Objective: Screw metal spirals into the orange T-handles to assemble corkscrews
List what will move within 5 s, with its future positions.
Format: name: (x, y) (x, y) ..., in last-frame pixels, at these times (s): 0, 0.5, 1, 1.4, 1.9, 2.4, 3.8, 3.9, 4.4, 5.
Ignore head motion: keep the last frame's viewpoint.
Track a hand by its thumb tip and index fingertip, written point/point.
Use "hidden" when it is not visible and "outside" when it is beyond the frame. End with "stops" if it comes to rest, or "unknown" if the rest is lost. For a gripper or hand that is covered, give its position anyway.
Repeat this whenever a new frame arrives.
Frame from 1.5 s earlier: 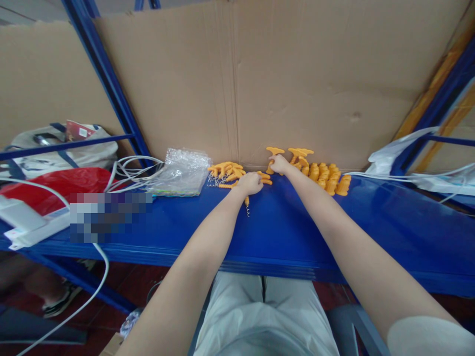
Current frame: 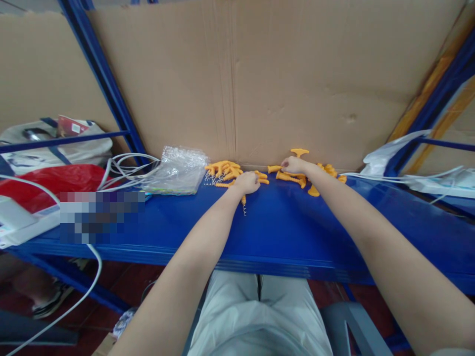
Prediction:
assembled orange corkscrew: (291, 178) (291, 178) (291, 178) (277, 174) (283, 175) (283, 175) (283, 175) (283, 175) (283, 175) hidden
orange T-handle with metal spiral: (243, 198) (243, 198) (243, 198) (243, 198) (243, 198) (252, 198) (262, 193) (262, 193) (264, 183) (265, 179)
orange corkscrew sleeve: hidden hidden hidden hidden (314, 191) (310, 190) (291, 188) (290, 188) (285, 184) (286, 177)
left hand: (257, 181)/(255, 184) (256, 181)/(255, 186) (257, 181)/(256, 185) (257, 181)/(255, 185) (257, 181)/(255, 183) (259, 176)/(260, 176) (257, 196)/(256, 197) (258, 196)/(257, 198) (263, 187)/(265, 179) (261, 183)/(262, 177)
right hand: (283, 170)/(279, 170) (290, 174)/(289, 177) (284, 178)/(280, 177) (283, 175)/(274, 174) (305, 178)/(302, 181) (303, 191)/(297, 182) (292, 190)/(283, 184) (291, 190)/(280, 184) (285, 186)/(274, 178) (287, 180)/(283, 171)

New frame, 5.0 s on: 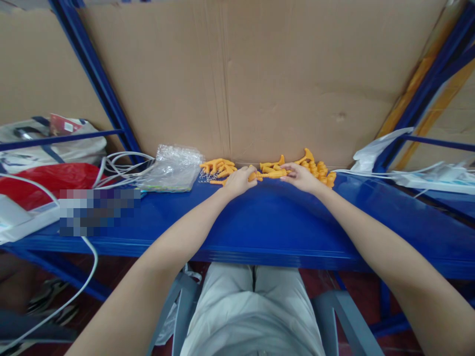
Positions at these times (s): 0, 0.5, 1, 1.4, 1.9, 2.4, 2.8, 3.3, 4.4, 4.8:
right hand: (280, 177)/(276, 168) (277, 167)/(276, 171) (277, 177)/(278, 172) (275, 172)/(281, 180) (277, 164)/(281, 180) (275, 176)/(275, 174) (278, 179)/(277, 169) (277, 178)/(277, 171) (277, 165)/(283, 181) (272, 175)/(272, 168)

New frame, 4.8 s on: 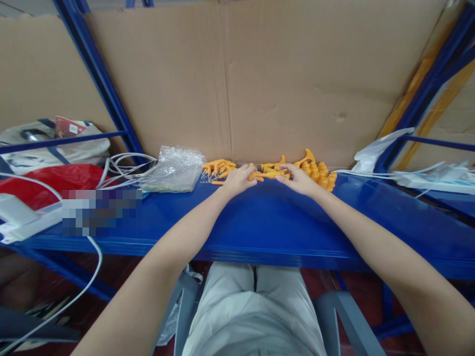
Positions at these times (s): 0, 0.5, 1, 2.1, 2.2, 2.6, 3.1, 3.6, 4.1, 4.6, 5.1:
orange T-handle with metal spiral: (258, 175) (261, 172) (285, 159) hidden hidden (261, 152) stops
orange corkscrew sleeve: (274, 175) (273, 175) (296, 169) hidden hidden (257, 166) stops
left hand: (254, 179)/(254, 173) (260, 179)/(263, 164) (248, 182)/(254, 177) (251, 189)/(253, 186) (251, 189)/(253, 187) (251, 189)/(253, 187) (250, 188)/(253, 186) (251, 188)/(252, 187) (253, 185)/(252, 187) stops
right hand: (273, 175)/(273, 168) (274, 182)/(264, 180) (289, 170)/(282, 171) unknown

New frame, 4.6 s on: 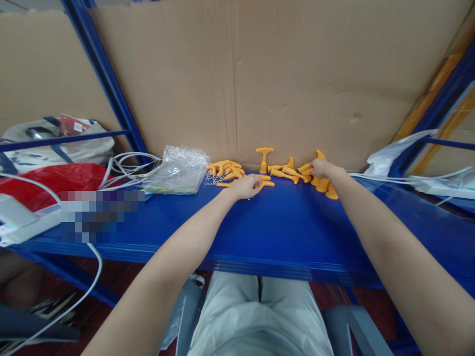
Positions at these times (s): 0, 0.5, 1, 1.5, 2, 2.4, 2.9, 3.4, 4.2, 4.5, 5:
orange T-handle with metal spiral: hidden hidden hidden (255, 186) (254, 186) (255, 188) (249, 186) (247, 189) (245, 195) (247, 195) (252, 189)
orange corkscrew sleeve: hidden hidden hidden (313, 171) (297, 181) (289, 186) (289, 186) (290, 185) (288, 187) stops
left hand: (260, 187)/(259, 189) (261, 187)/(258, 190) (261, 186)/(259, 189) (258, 187)/(259, 191) (255, 188)/(258, 190) (258, 186)/(258, 189) (253, 184)/(257, 183) (248, 184)/(252, 185) (244, 188)/(247, 184) (245, 198)/(248, 199) (250, 193)/(251, 192)

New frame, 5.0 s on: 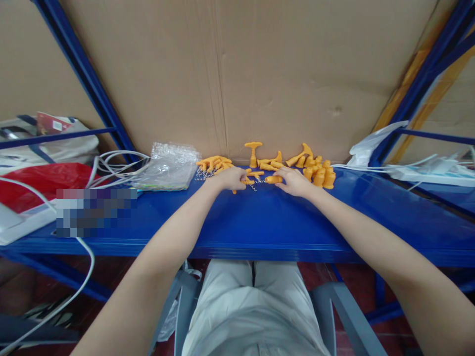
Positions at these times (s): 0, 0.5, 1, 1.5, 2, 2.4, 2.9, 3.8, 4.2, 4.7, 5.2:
orange T-handle with metal spiral: (242, 183) (242, 182) (242, 182) (250, 171) stops
left hand: (240, 186)/(241, 186) (239, 186)/(241, 184) (241, 185)/(243, 186) (248, 172)/(254, 169) (249, 177)/(250, 173) (247, 176)/(250, 172) (249, 176)/(250, 170) (251, 175)/(250, 170) stops
right hand: (276, 183)/(271, 178) (275, 181)/(269, 176) (273, 181)/(268, 176) (273, 178)/(268, 171) (273, 176)/(269, 165) (273, 178)/(271, 167) (276, 166)/(275, 170) (272, 168)/(277, 178) (272, 176)/(275, 175) (274, 167)/(274, 176) (273, 175)/(272, 173)

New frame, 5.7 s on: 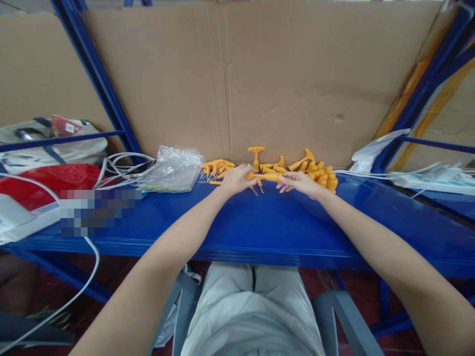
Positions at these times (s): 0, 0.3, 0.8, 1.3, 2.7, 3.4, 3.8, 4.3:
orange T-handle with metal spiral: (252, 176) (252, 176) (252, 176) (259, 180) (254, 152) (254, 153) (254, 152) (249, 152)
orange corkscrew sleeve: (273, 177) (273, 177) (273, 176) (275, 183) (250, 167) stops
left hand: (256, 179)/(252, 174) (256, 178)/(251, 174) (256, 178)/(251, 174) (262, 183)/(262, 173) (246, 187)/(251, 187) stops
right hand: (274, 178)/(275, 181) (273, 176)/(275, 182) (273, 175)/(273, 177) (268, 188)/(261, 187) (250, 165)/(244, 160) (251, 168)/(245, 160) (252, 164)/(245, 158) (248, 165)/(243, 157)

